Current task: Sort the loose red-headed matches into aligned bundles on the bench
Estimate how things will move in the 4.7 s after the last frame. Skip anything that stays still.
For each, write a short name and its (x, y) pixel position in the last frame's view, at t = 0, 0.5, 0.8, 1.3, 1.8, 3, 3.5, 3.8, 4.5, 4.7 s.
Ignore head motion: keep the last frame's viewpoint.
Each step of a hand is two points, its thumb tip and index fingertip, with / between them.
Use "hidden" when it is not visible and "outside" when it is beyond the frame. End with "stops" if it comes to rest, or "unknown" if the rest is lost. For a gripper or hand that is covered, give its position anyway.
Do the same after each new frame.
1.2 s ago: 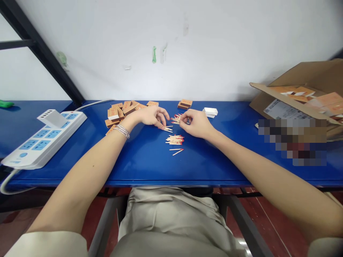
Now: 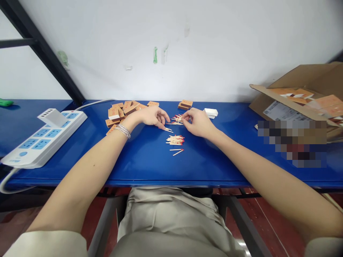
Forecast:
left hand: (166, 131)/(169, 124) (165, 132)/(167, 126) (165, 132)/(166, 126) (165, 129)/(167, 126) (165, 131)/(165, 128) (165, 130)/(169, 124) (165, 131)/(168, 125) (165, 132)/(169, 125) (158, 129)/(163, 125) (160, 126)/(164, 122)
right hand: (183, 120)/(182, 121) (176, 125)/(173, 126) (178, 124)/(177, 127) (172, 131)/(173, 134) (175, 125)/(174, 124) (172, 128)/(172, 130) (181, 121)/(180, 122) (172, 128)/(171, 126) stops

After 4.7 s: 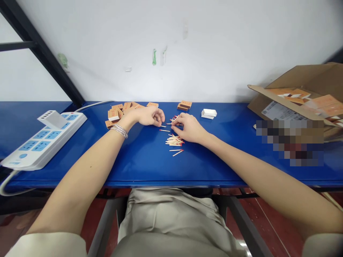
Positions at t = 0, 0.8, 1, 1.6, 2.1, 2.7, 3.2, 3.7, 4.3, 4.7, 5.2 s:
bundle of red-headed matches: (175, 120) (175, 120) (175, 120) (182, 118) (180, 120) stops
left hand: (159, 127)/(163, 123) (167, 116)/(166, 113) (166, 116)/(167, 114) (170, 123)/(171, 118) (172, 124)/(172, 123) (174, 125)/(174, 122) (174, 124)/(175, 119) (175, 124)/(176, 120) (173, 121)/(173, 121) (172, 120)/(174, 120) (172, 122)/(174, 123)
right hand: (173, 127)/(172, 128) (175, 124)/(174, 125) (184, 116)/(183, 117) (179, 128)/(184, 111) (178, 128)/(180, 117) (176, 129)/(176, 118) (177, 126)/(174, 117) (180, 124)/(180, 123) (182, 124)/(181, 123) (180, 128)/(181, 124) (186, 124)/(182, 125)

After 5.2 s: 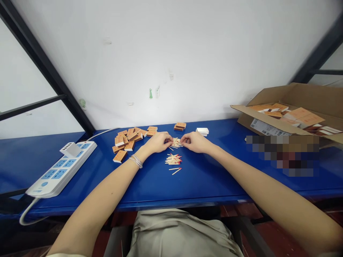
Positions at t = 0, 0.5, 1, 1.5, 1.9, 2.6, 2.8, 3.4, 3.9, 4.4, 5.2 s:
left hand: (171, 143)/(173, 143) (169, 143)/(170, 141) (173, 148)/(173, 138) (171, 145)/(172, 144) (174, 145)/(176, 143) (174, 149)/(171, 141) (172, 148)/(169, 140) (176, 147)/(173, 140) (174, 146)/(172, 142) (169, 147)/(171, 139) (175, 148)/(180, 142)
right hand: (183, 143)/(181, 144) (180, 140)/(178, 140) (176, 152)/(174, 135) (174, 149)/(171, 139) (175, 148)/(172, 139) (179, 149)/(180, 140) (179, 149)/(180, 140) (178, 150)/(178, 141) (183, 148)/(182, 140) (177, 176)/(167, 152) (175, 167)/(169, 159)

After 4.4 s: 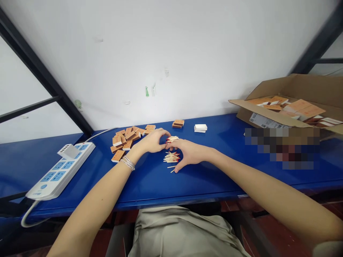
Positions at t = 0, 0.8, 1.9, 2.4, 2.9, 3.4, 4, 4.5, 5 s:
bundle of red-headed matches: (173, 139) (175, 141) (168, 147) (169, 149) (168, 149) (170, 150) (172, 151) (174, 150) (176, 149)
bundle of red-headed matches: (171, 158) (172, 159) (186, 149) (183, 148) (184, 148) (183, 149) (179, 148) hidden hidden
left hand: (167, 146)/(169, 137) (174, 146)/(178, 140) (165, 148)/(174, 147) (164, 148)/(175, 150) (157, 146)/(163, 136) (163, 148)/(172, 147) (164, 148)/(173, 148) (167, 152)/(176, 143) (170, 153)/(177, 145)
right hand: (175, 174)/(165, 150) (174, 166)/(168, 157) (189, 150)/(182, 151) (189, 147)/(178, 149) (189, 150)/(188, 140) (177, 146)/(182, 139) (179, 144)/(177, 140) (179, 145)/(174, 141) (179, 144)/(176, 139)

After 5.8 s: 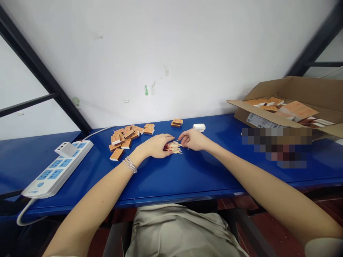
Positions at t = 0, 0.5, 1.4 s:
orange matchbox: (148, 131) (148, 131) (168, 132)
left hand: (172, 152)/(177, 143) (173, 151)/(176, 142) (171, 137)/(165, 127)
right hand: (184, 147)/(178, 142) (181, 143)/(174, 140) (173, 143)/(171, 128)

